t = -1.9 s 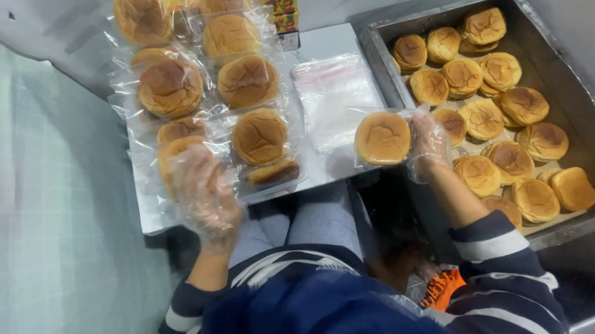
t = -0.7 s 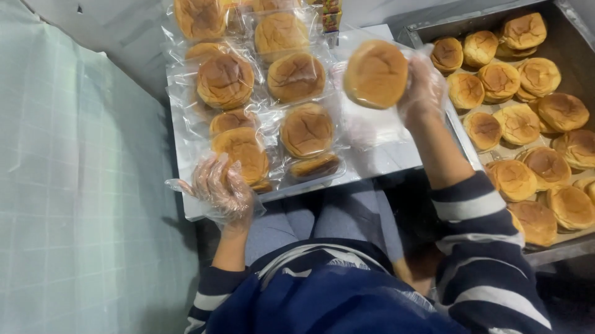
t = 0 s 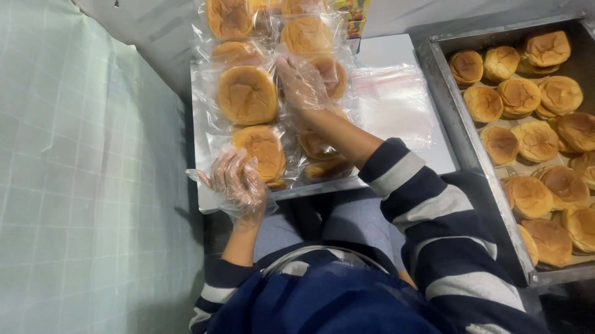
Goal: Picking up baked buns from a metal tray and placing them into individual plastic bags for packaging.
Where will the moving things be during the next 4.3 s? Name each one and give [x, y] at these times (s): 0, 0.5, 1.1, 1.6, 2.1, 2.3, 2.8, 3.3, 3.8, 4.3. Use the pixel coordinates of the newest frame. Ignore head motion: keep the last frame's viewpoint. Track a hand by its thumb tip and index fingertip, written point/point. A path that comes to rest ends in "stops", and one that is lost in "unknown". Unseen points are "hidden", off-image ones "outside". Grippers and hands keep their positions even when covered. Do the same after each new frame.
clear plastic bag: hidden hidden hidden hidden hidden hidden [392, 108] [408, 102] [421, 87] [419, 94]
left hand: [240, 167]/[243, 157] [239, 169]/[236, 160] [245, 166]/[237, 161] [245, 166]/[239, 161] [248, 164]/[245, 158] [246, 164]/[247, 158] [248, 163]/[249, 156] [250, 164]/[250, 158] [346, 166]/[344, 157] [408, 109]/[380, 89]
right hand: [281, 60]/[281, 81] [282, 65]/[284, 58] [473, 83]/[471, 86] [412, 120]/[433, 107] [421, 119]/[435, 104] [431, 117]/[433, 107] [433, 116]/[436, 111] [450, 98]/[459, 97] [449, 108]/[456, 96] [428, 121]/[433, 100]

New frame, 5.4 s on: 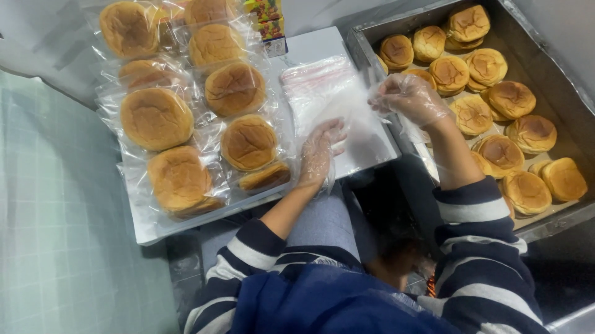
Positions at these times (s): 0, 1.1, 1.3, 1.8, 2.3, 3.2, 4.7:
clear plastic bag: [351, 122] [360, 126] [361, 125] [366, 122] [359, 122] [355, 132] [356, 139]
left hand: [328, 130]/[337, 117] [326, 126]/[338, 121] [327, 126]/[337, 120] [325, 126]/[337, 113] [317, 122]/[337, 104] [307, 127]/[323, 108] [313, 141]/[326, 138]
right hand: [374, 104]/[375, 99] [376, 113]/[371, 113] [385, 109]/[373, 111] [408, 81]/[382, 92] [399, 100]/[362, 98] [374, 101]/[334, 114] [463, 43]/[455, 56]

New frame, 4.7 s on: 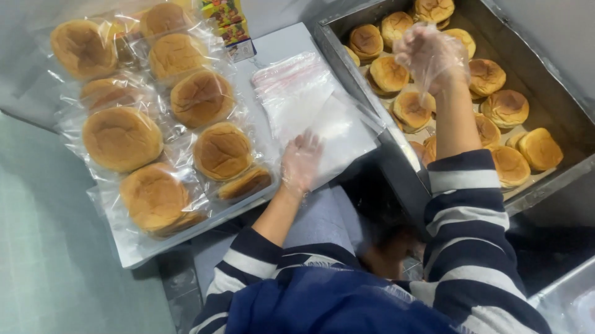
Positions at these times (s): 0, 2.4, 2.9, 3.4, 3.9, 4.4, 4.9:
clear plastic bag: [333, 135] [347, 167] [348, 165] [348, 164] [343, 162] stops
left hand: [289, 142]/[302, 137] [308, 154]/[314, 155] [309, 153]/[315, 155] [310, 152]/[315, 153] [304, 154]/[311, 151] stops
right hand: [423, 27]/[416, 41] [528, 141]/[557, 120] [477, 137]/[501, 128] [451, 117]/[457, 120] [435, 143]/[452, 131] [434, 137]/[447, 132] [459, 98]/[468, 103]

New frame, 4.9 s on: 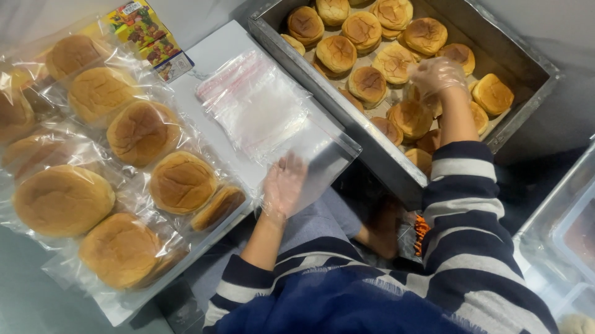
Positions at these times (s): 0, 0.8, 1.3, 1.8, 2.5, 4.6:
clear plastic bag: [314, 158] [314, 157] [317, 158] [313, 158] [312, 161] [304, 144]
squarish golden bun: [493, 94] [489, 88] [485, 84] [490, 51] [408, 64] [368, 78]
left hand: [275, 162]/[282, 161] [275, 161]/[281, 160] [277, 161]/[285, 161] [276, 162]/[283, 162] [274, 164]/[280, 164] [265, 147]/[271, 148]
right hand: [412, 69]/[421, 71] [493, 90]/[500, 95] [490, 82]/[509, 78] [502, 61]/[510, 56] [422, 59]/[434, 58] [408, 31]/[393, 49]

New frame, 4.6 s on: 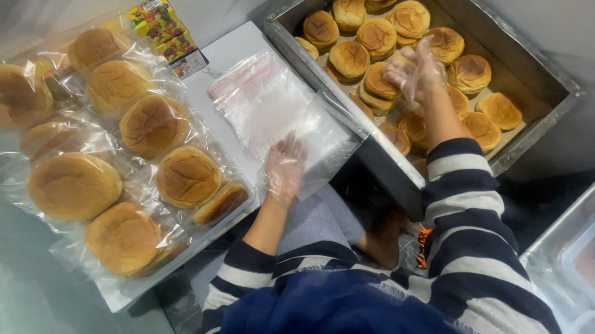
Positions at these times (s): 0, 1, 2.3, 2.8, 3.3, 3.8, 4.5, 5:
clear plastic bag: [314, 144] [313, 143] [328, 142] [293, 120] [318, 115] [305, 124] [294, 133] [296, 134]
squarish golden bun: [382, 81] [386, 59] [324, 145] [292, 126] [319, 122] [306, 136] [297, 145] [300, 143]
left hand: [275, 144]/[282, 145] [265, 140]/[278, 138] [281, 129]/[304, 120] [293, 133]/[289, 122] [286, 126]/[292, 119] [269, 122]/[278, 116] [257, 128]/[272, 123] [277, 151]/[263, 140]
right hand: [426, 36]/[410, 53] [397, 62]/[402, 62] [334, 87]/[325, 92] [343, 67]/[328, 89] [341, 89]/[346, 84] [337, 94]/[345, 87] [332, 109]/[320, 99] [327, 110]/[322, 110]

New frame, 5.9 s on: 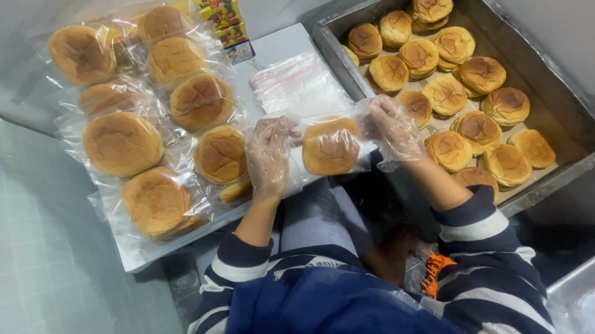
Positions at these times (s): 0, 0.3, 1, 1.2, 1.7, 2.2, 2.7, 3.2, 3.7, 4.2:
clear plastic bag: [331, 143] [322, 148] [249, 164] [210, 100] [79, 34] [88, 64] [111, 73] [88, 72] stops
squarish golden bun: [331, 146] [323, 151] [250, 166] [212, 100] [82, 33] [90, 62] [112, 71] [88, 72] stops
left hand: [284, 116]/[297, 131] [281, 124]/[289, 141] [181, 164]/[203, 170] [106, 213]/[112, 197] [80, 236]/[86, 218] [76, 236]/[80, 221] [70, 240]/[81, 219] [66, 251]/[83, 223] [70, 254]/[87, 222] [85, 251]/[102, 219]
right hand: [361, 109]/[366, 119] [359, 109]/[363, 125] [294, 106]/[298, 119] [276, 36]/[282, 66] outside [123, 27]/[124, 31] [163, 48]/[149, 21] [170, 40]/[162, 35] [339, 57]/[348, 60] [339, 92]/[346, 91]

